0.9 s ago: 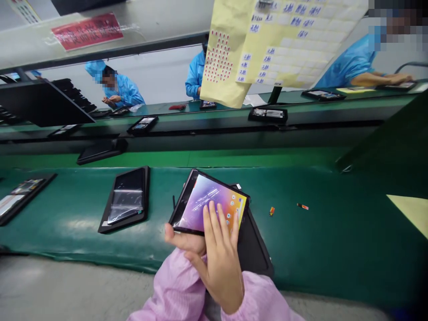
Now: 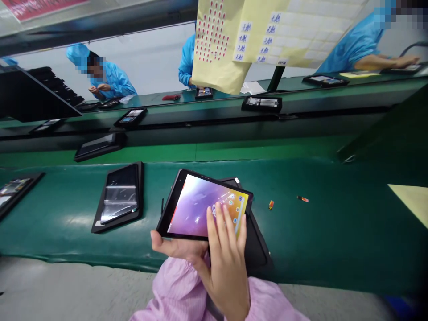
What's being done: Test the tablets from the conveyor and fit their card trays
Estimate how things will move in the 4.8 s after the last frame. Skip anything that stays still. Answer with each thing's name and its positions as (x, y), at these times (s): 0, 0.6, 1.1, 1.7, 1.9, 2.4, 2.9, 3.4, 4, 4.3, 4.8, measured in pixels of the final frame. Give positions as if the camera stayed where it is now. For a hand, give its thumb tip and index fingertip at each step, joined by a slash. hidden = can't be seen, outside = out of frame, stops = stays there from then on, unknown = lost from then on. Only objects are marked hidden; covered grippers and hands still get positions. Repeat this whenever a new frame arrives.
black tablet: (208, 208) (211, 209) (229, 222) (238, 236) (238, 236) (237, 238) (236, 238) (237, 240) (235, 237) stops
left hand: (154, 228)/(184, 183) (164, 196)/(188, 182) (197, 185)/(214, 190) (212, 189)/(208, 208) (209, 191)/(206, 207) (216, 188)/(213, 203) (218, 191)/(214, 207) (212, 194)/(220, 195) (211, 192)/(221, 196) (213, 193)/(220, 196) (214, 194)/(216, 195)
right hand: (190, 251)/(210, 209) (242, 254)/(245, 218) (273, 232)/(268, 211) (273, 237)/(267, 217) (276, 238)/(267, 221) (275, 239)/(265, 222) (274, 239)/(262, 223) (265, 244)/(259, 218) (258, 267)/(257, 215) (256, 266)/(254, 216) (257, 268)/(253, 216)

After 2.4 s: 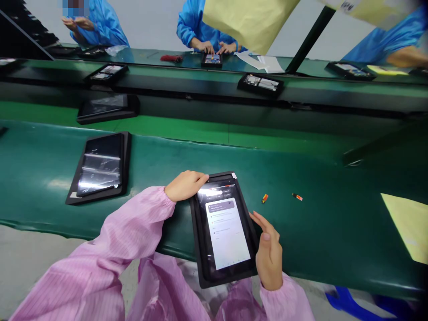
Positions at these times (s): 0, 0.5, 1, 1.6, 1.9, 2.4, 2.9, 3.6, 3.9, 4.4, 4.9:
black tablet: (225, 228) (224, 228) (224, 231) (224, 229) (222, 230) (220, 229) (221, 229) (220, 227) (218, 224) (217, 222) (215, 217)
left hand: (210, 175)/(204, 190) (212, 178)/(205, 194) (206, 180)/(213, 183) (204, 179)/(215, 184) (207, 180)/(214, 184) (208, 181)/(210, 182) (201, 184)/(213, 185) (207, 186)/(212, 187) (206, 185)/(214, 186) (201, 186)/(211, 185) (199, 185)/(213, 182)
right hand: (263, 234)/(255, 215) (263, 234)/(252, 216) (253, 238)/(251, 211) (243, 261)/(249, 209) (241, 260)/(247, 209) (242, 262)/(245, 209) (242, 265)/(247, 210) (244, 267)/(248, 212) (239, 268)/(248, 215) (236, 265)/(246, 211) unknown

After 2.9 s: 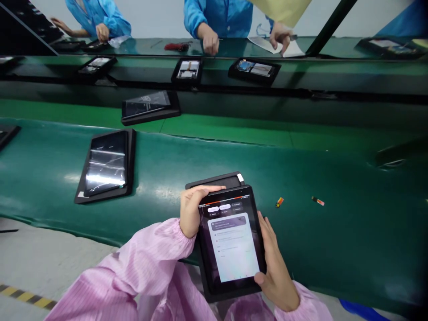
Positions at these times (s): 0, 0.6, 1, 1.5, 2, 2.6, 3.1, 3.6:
black tablet: (231, 240) (236, 248) (240, 259) (237, 257) (236, 253) (236, 250) (230, 242) (229, 236)
left hand: (208, 188)/(221, 190) (215, 191)/(221, 191) (214, 190)/(223, 191) (208, 190)/(220, 189) (206, 189)/(222, 186) (210, 190)/(222, 188) (199, 188)/(212, 191) (198, 188)/(211, 192)

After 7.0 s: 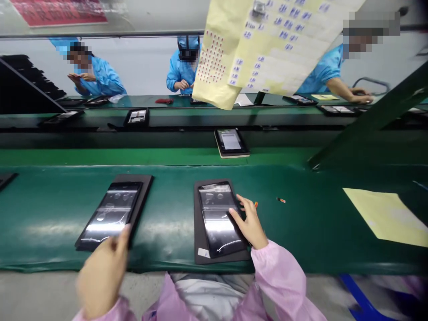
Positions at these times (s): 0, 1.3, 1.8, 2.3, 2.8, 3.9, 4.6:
black tablet: (230, 140) (244, 137) (290, 136) stops
black tablet: (221, 218) (221, 199) (219, 211) (215, 223) (224, 222) (208, 188) (186, 188)
black foam tray: (219, 223) (218, 206) (218, 218) (211, 226) (215, 235) stops
left hand: (131, 230)/(124, 247) (208, 213)/(197, 189) (210, 207)/(199, 188) (195, 203)/(184, 191) (205, 200)/(202, 184) (209, 172)/(212, 171) (196, 177)/(199, 175)
right hand: (231, 210)/(235, 197) (255, 144)/(253, 142) (229, 206)/(231, 193) (223, 215)/(227, 198) (228, 223)/(242, 200) (240, 171)/(244, 170) (203, 178)/(208, 181)

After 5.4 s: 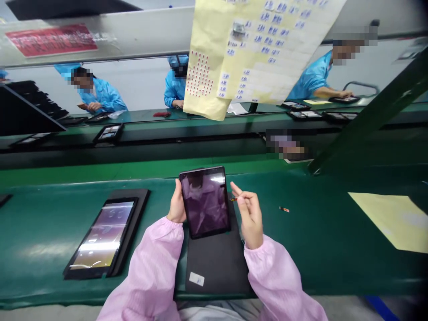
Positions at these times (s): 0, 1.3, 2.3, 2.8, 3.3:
black tablet: (206, 202) (214, 213) stops
left hand: (179, 177)/(198, 178) (191, 189)/(206, 189) stops

